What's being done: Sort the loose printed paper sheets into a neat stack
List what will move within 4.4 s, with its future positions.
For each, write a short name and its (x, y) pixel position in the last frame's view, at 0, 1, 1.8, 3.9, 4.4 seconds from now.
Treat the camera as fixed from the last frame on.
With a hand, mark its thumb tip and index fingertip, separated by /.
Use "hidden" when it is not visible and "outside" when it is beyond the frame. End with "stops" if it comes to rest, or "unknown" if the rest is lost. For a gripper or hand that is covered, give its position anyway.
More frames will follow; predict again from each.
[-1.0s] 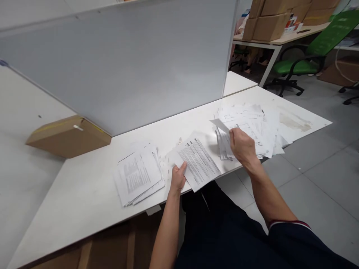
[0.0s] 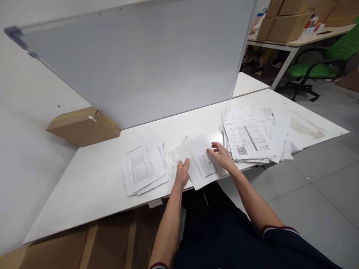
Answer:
printed sheet with shaded table: (199, 160) (196, 154) (208, 173) (144, 167) (144, 167)
left hand: (189, 159)/(193, 158) (183, 162)/(174, 153) (181, 159)/(182, 156) unknown
right hand: (209, 150)/(209, 146) (215, 148)/(209, 151) (211, 161)/(215, 165) (180, 156)/(179, 152) (232, 145)/(236, 144)

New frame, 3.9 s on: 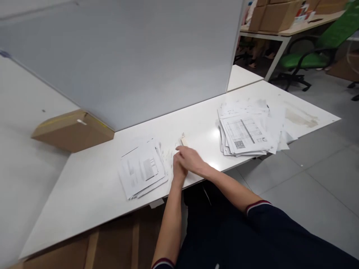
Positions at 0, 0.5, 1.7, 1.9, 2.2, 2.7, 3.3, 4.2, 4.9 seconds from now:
printed form sheet: (245, 133) (244, 131) (233, 132) (232, 132) (218, 123) (190, 157) (185, 156) hidden hidden
printed sheet with black marks: hidden hidden hidden hidden hidden (236, 132) (216, 143) (188, 151) (185, 152)
right hand: (178, 154)/(177, 150) (230, 139)/(233, 138) (229, 146)/(227, 149) (229, 146)/(229, 150) (234, 141)/(232, 139) (219, 145)/(219, 141) (234, 135)/(229, 139) (204, 149)/(203, 149) (206, 148)/(201, 147)

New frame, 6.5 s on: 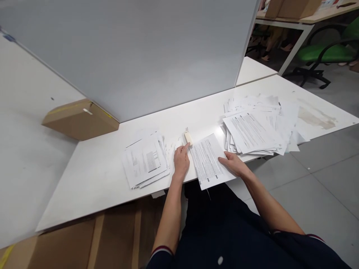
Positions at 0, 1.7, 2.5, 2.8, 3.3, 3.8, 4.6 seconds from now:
printed sheet with black marks: (211, 160) (145, 160) stops
printed sheet with text lines: (250, 132) (250, 132) (246, 129) (247, 128) (237, 125) (205, 153) (203, 156)
left hand: (185, 153)/(189, 143) (188, 151)/(188, 142) (187, 153)/(188, 142) (187, 153)/(188, 142) (187, 152)/(183, 142) (193, 153)/(193, 148) (190, 153)/(191, 148)
right hand: (220, 159)/(217, 158) (180, 152)/(180, 150) (231, 137)/(234, 133) (234, 135)/(233, 135) (252, 128)/(246, 128) (221, 146)/(221, 154) (235, 130)/(234, 133)

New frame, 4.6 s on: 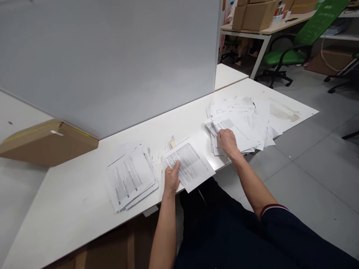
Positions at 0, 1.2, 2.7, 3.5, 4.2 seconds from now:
printed sheet with paragraphs: (227, 131) (189, 163) (183, 161) (190, 169) (202, 166)
left hand: (178, 163)/(178, 156) (177, 163)/(177, 156) (176, 170)/(168, 161) (165, 164)/(163, 160) (173, 160)/(173, 151)
right hand: (219, 133)/(218, 136) (198, 153)/(199, 148) (205, 153)/(200, 157) (203, 160)/(206, 164) (210, 164)/(209, 165)

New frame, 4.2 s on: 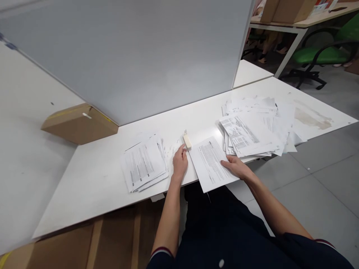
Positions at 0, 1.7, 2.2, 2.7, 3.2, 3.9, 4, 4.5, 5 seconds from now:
printed sheet with paragraphs: (212, 163) (145, 163) stops
printed sheet with dense rows: (245, 133) (245, 133) (242, 127) (235, 127) (200, 145) (198, 152) stops
printed sheet with sparse text: hidden hidden hidden hidden (246, 131) (242, 131) (241, 131) (241, 122) (228, 122)

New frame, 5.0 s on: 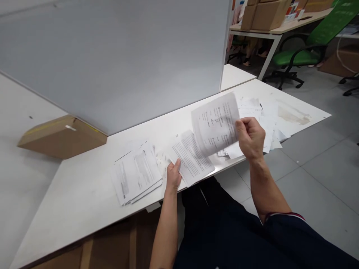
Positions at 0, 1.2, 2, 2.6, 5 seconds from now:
printed sheet with sparse text: (216, 125) (184, 150) (184, 157) (187, 163) (137, 172)
left hand: (180, 159)/(181, 155) (177, 160)/(176, 153) (175, 164)/(164, 154) (177, 167)/(178, 164) unknown
right hand: (238, 123)/(233, 125) (201, 149)/(198, 148) (205, 150)/(200, 152) (207, 157)/(204, 159) (170, 154)/(171, 151)

